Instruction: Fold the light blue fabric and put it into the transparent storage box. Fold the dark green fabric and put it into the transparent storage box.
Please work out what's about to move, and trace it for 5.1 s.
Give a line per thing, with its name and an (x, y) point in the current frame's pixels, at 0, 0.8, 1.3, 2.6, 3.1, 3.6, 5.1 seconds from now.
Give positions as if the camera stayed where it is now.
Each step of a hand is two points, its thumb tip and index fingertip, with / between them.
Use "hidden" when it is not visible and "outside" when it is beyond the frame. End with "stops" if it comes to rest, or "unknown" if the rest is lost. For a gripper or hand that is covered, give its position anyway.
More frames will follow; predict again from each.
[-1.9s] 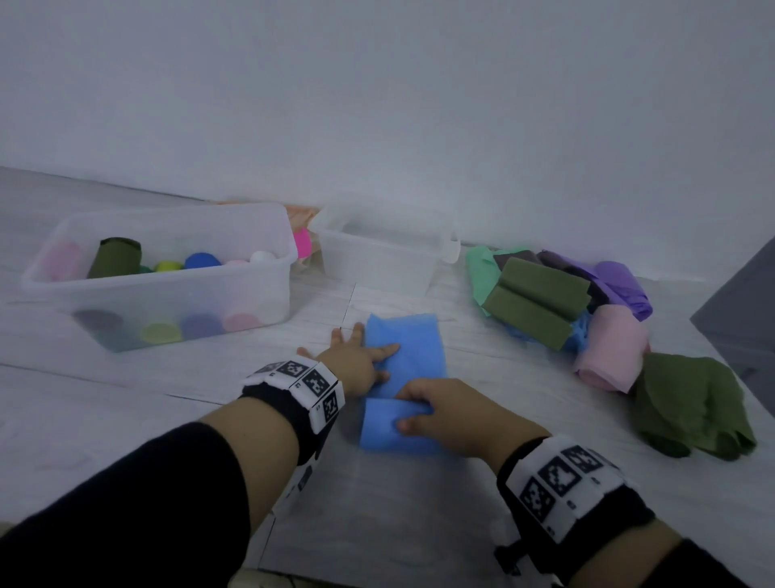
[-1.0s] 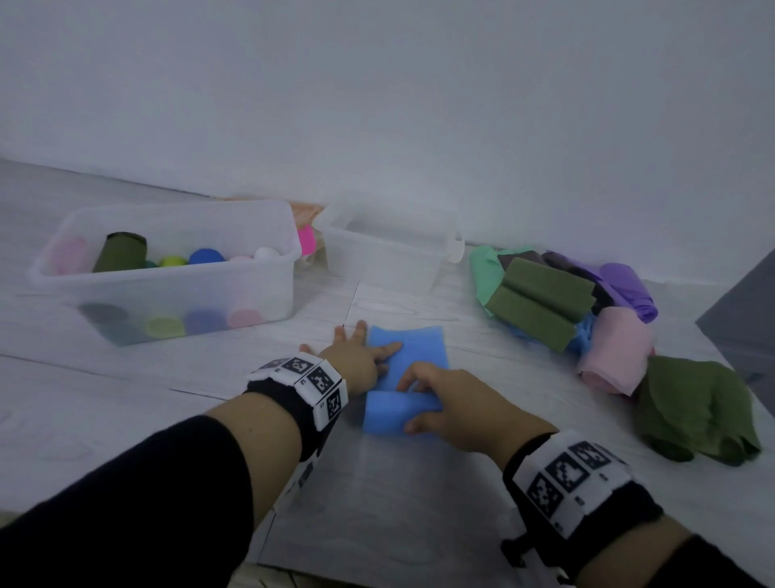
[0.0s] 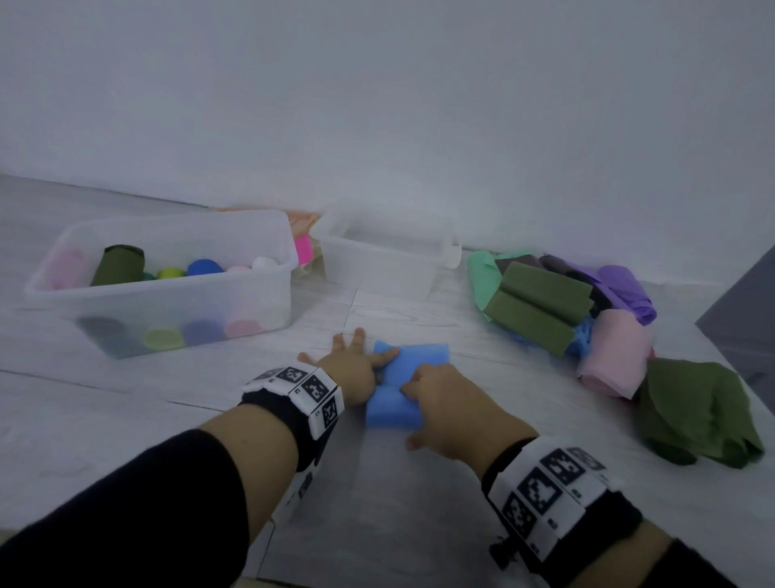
light blue fabric: (402, 388) (396, 410) (416, 397) (111, 218) (159, 273) (152, 274) hidden
left hand: (378, 374)/(400, 350) (371, 373)/(399, 354) (360, 387)/(344, 394) (50, 211)/(75, 191) (116, 240)/(139, 244) (130, 258)/(134, 259) (537, 413)/(503, 368)
right hand: (399, 439)/(401, 391) (399, 399)/(402, 390) (422, 392)/(430, 378) (114, 209)/(139, 218) (151, 278)/(182, 277) (149, 277)/(165, 256) (627, 366)/(621, 369)

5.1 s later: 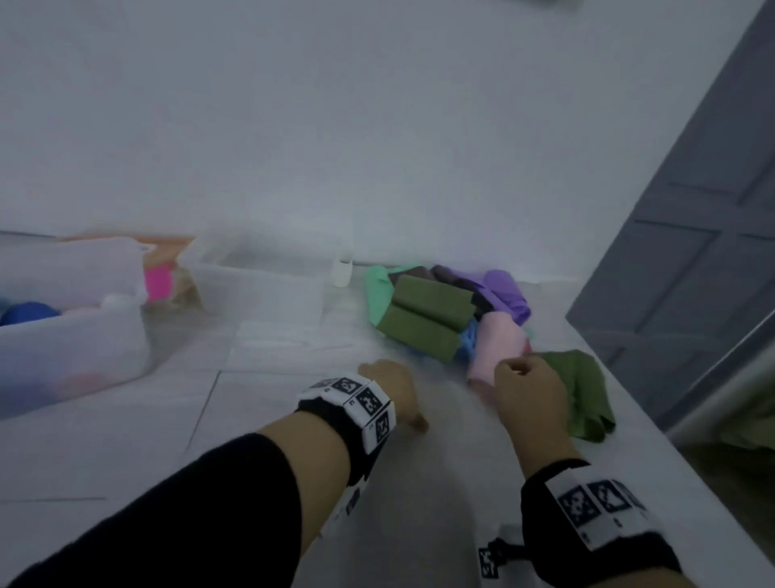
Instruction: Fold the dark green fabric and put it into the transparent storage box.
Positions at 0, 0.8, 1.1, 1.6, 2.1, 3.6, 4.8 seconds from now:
dark green fabric: (562, 378) (538, 441) (489, 440) (336, 385) (253, 362) (224, 386) (220, 386)
left hand: (431, 426)/(399, 384) (437, 433)/(406, 385) (435, 390)/(406, 381) (297, 367)/(305, 372) (245, 345)/(268, 360) (216, 211)/(205, 188) (239, 445)/(258, 376)
right hand: (504, 367)/(500, 370) (506, 422)/(565, 395) (469, 436)/(489, 419) (365, 339)/(370, 334) (277, 408)/(267, 372) (243, 529)/(231, 467) (239, 529)/(215, 483)

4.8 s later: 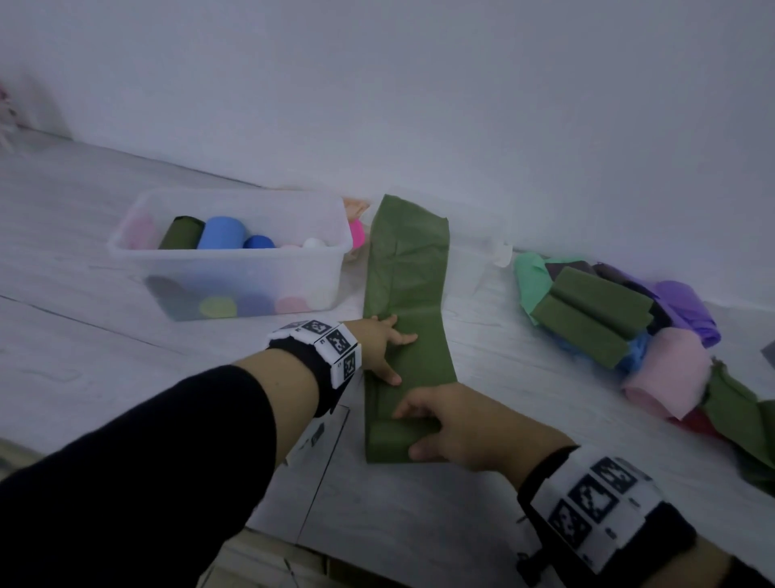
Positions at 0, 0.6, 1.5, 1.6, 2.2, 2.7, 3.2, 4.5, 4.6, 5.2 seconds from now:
dark green fabric: (407, 330) (407, 314) (412, 322) (412, 321) (413, 327) (421, 329) (414, 334) (422, 363) (423, 362) (424, 353)
left hand: (398, 385)/(415, 331) (398, 383)/(415, 331) (400, 371)/(417, 329) (400, 371)/(417, 329) (402, 362)/(399, 319) (398, 367)/(406, 324) (403, 343)/(403, 321) (395, 356)/(400, 320) (395, 357)/(401, 321) (398, 351)/(401, 320)
right hand: (406, 452)/(386, 409) (398, 426)/(380, 380) (402, 402)/(402, 390) (404, 418)/(404, 388) (418, 431)/(410, 381) (418, 400)/(399, 377) (429, 403)/(409, 371) (423, 432)/(417, 387) (423, 415)/(418, 386) (421, 402)/(415, 365)

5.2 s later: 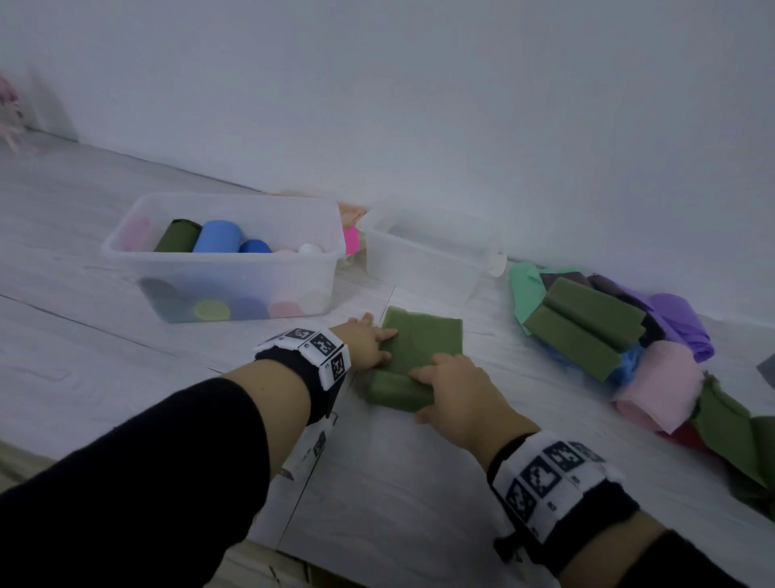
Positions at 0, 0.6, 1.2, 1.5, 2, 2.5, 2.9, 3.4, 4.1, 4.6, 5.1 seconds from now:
dark green fabric: (414, 360) (409, 357) (402, 375) (398, 370) (400, 360) (409, 349) (381, 355) (213, 205) (253, 250) (248, 238) (248, 238)
left hand: (388, 358)/(393, 327) (364, 351)/(396, 329) (382, 358)/(396, 333) (370, 354)/(394, 330) (366, 353)/(397, 334) (366, 349)/(369, 349) (395, 311)/(391, 323) (174, 115)/(184, 135) (202, 238)/(213, 244) (193, 230)/(215, 231) (385, 242)/(402, 235)
right hand: (409, 410)/(405, 372) (421, 381)/(400, 362) (410, 396)/(399, 367) (420, 370)/(407, 358) (419, 369)/(410, 348) (420, 363)/(424, 349) (375, 341)/(373, 340) (218, 205)/(209, 202) (256, 260)/(275, 253) (245, 225)/(272, 247) (417, 233)/(414, 252)

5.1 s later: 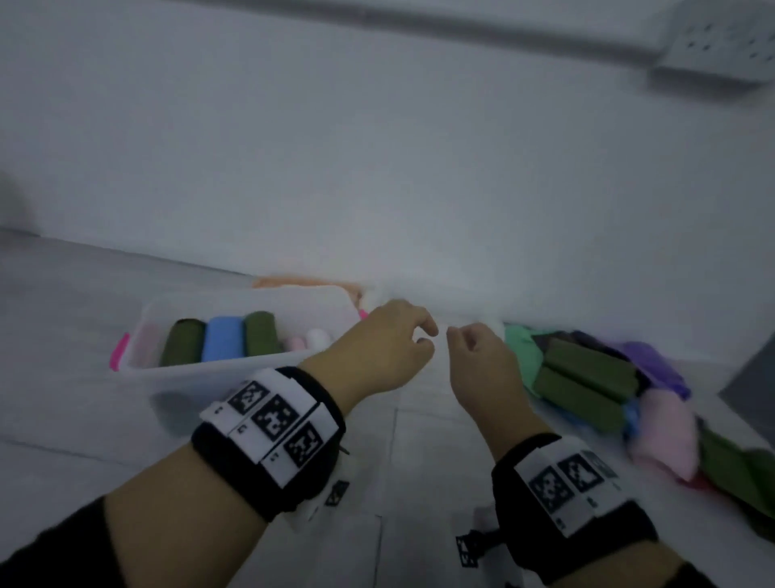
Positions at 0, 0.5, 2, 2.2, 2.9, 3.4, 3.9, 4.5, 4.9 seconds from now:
dark green fabric: (741, 475) outside (459, 409) (458, 420) (443, 386) (434, 419) (441, 427) (442, 429) (442, 435)
left hand: (431, 335)/(441, 325) (630, 533)/(586, 490) (440, 371)/(438, 359) (433, 361)/(439, 358) (422, 274)/(377, 240) (422, 467)/(411, 412) (417, 486)/(416, 416) (418, 460)/(413, 414) (409, 462)/(415, 415)
right hand: (452, 322)/(450, 339) outside (483, 464)/(511, 427) (454, 518)/(413, 477) (444, 543)/(433, 462) (459, 546)/(432, 494) (453, 572)/(420, 505) (454, 560)/(432, 500) (441, 493)/(425, 480)

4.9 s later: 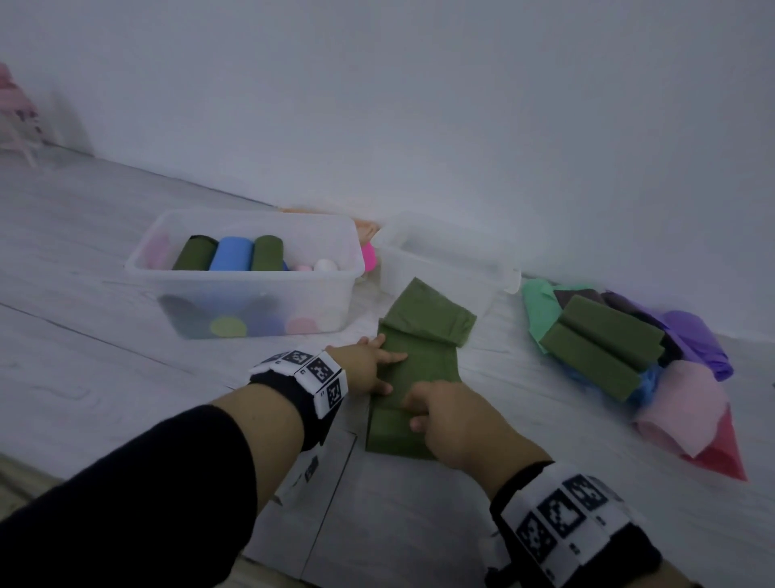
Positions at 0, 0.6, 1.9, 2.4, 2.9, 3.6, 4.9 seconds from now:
dark green fabric: (419, 367) (420, 385) (424, 391) (423, 391) (422, 387) stops
left hand: (390, 391)/(405, 351) (396, 376)/(400, 348) (400, 384)/(401, 347) (394, 398)/(404, 351) (400, 378)/(401, 347) (399, 386)/(402, 348) (381, 372)/(405, 353)
right hand: (410, 420)/(399, 408) (415, 471)/(404, 418) (415, 462)/(406, 421) (410, 424)/(398, 408) (405, 443)/(396, 398) (407, 434)/(413, 406) (424, 392)/(417, 372)

